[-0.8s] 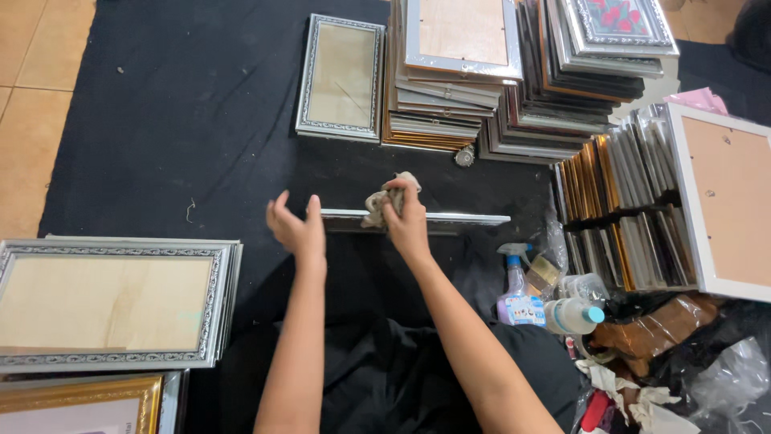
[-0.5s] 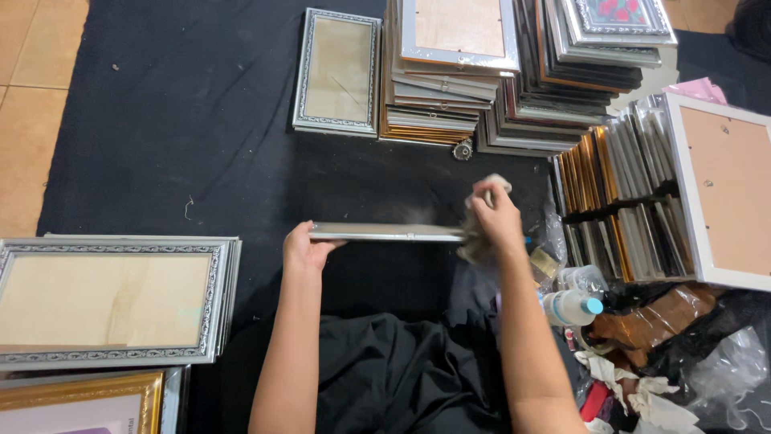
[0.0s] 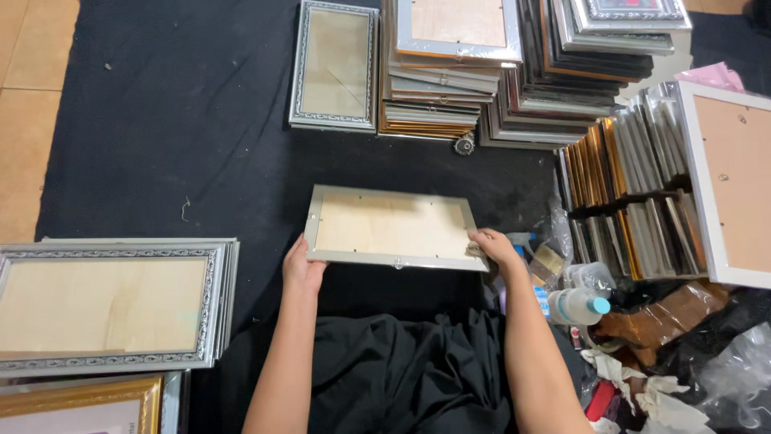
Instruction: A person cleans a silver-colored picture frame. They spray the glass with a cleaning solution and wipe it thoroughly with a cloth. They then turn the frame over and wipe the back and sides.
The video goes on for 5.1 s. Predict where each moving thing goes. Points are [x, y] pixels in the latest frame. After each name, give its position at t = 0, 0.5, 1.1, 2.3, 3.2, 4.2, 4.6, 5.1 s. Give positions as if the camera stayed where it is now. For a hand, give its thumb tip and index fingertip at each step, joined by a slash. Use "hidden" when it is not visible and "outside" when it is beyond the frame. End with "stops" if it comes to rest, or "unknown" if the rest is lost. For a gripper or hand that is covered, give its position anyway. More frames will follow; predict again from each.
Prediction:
silver picture frame with plain grey back border: [395, 228] [389, 218] stops
crumpled grey-beige cleaning cloth: [481, 251] [468, 244] [471, 243] [471, 243] [394, 232] [317, 242] [317, 241] [316, 250]
purple spray bottle with blue trigger head: [530, 287] [530, 287] [510, 279] [525, 250] [507, 255] stops
left hand: [303, 235]/[305, 227] [311, 238]/[308, 229] [313, 243]/[301, 229] [343, 261]/[306, 227] [342, 261]/[306, 227] [330, 264]/[308, 234] stops
right hand: [466, 231]/[471, 233] [463, 222]/[472, 217] [498, 256]/[526, 244] [492, 215]/[518, 204] [399, 239]/[394, 216] [320, 256]/[323, 245] [318, 255]/[322, 247] [317, 260]/[323, 255]

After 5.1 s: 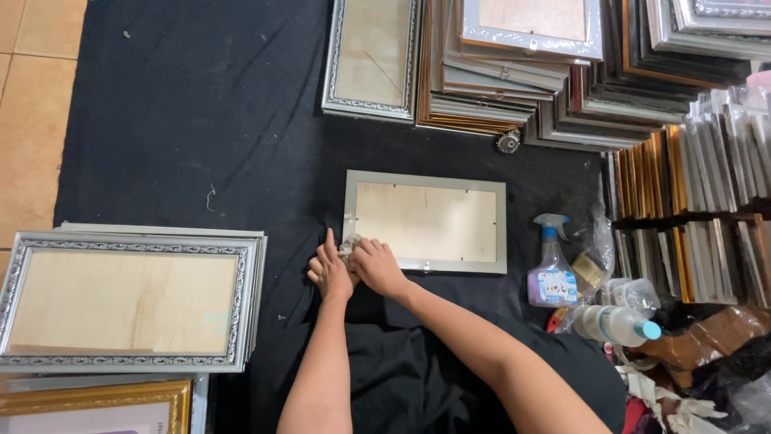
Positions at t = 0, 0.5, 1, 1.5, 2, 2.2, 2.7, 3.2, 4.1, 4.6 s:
crumpled grey-beige cleaning cloth: [349, 252] [350, 254] [354, 234] [357, 173] [357, 191] [358, 168] [360, 199] [358, 243] [366, 240] [377, 220]
left hand: [355, 268]/[328, 233] [347, 271]/[337, 240] [345, 254]/[340, 227] [377, 270]/[341, 227] [375, 267]/[344, 226] [374, 265]/[342, 224] [375, 266]/[342, 224] [370, 270]/[342, 225] [375, 276]/[347, 215] [356, 228]/[351, 191]
right hand: [350, 262]/[356, 257] [349, 266]/[350, 259] [358, 250]/[356, 241] [357, 188]/[351, 176] [358, 202]/[356, 195] [359, 185]/[353, 173] [360, 212]/[356, 202] [354, 266]/[352, 244] [373, 250]/[364, 243] [381, 238]/[374, 229]

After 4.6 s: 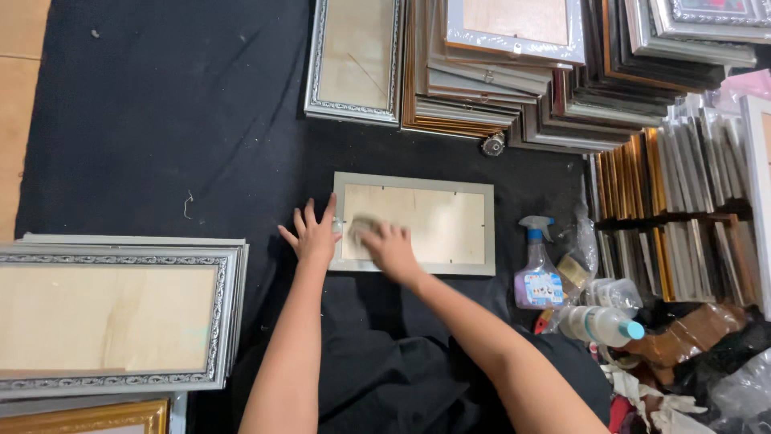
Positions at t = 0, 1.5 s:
crumpled grey-beige cleaning cloth: [360, 229] [365, 250]
right hand: [365, 247]/[358, 238] [375, 261]/[365, 254]

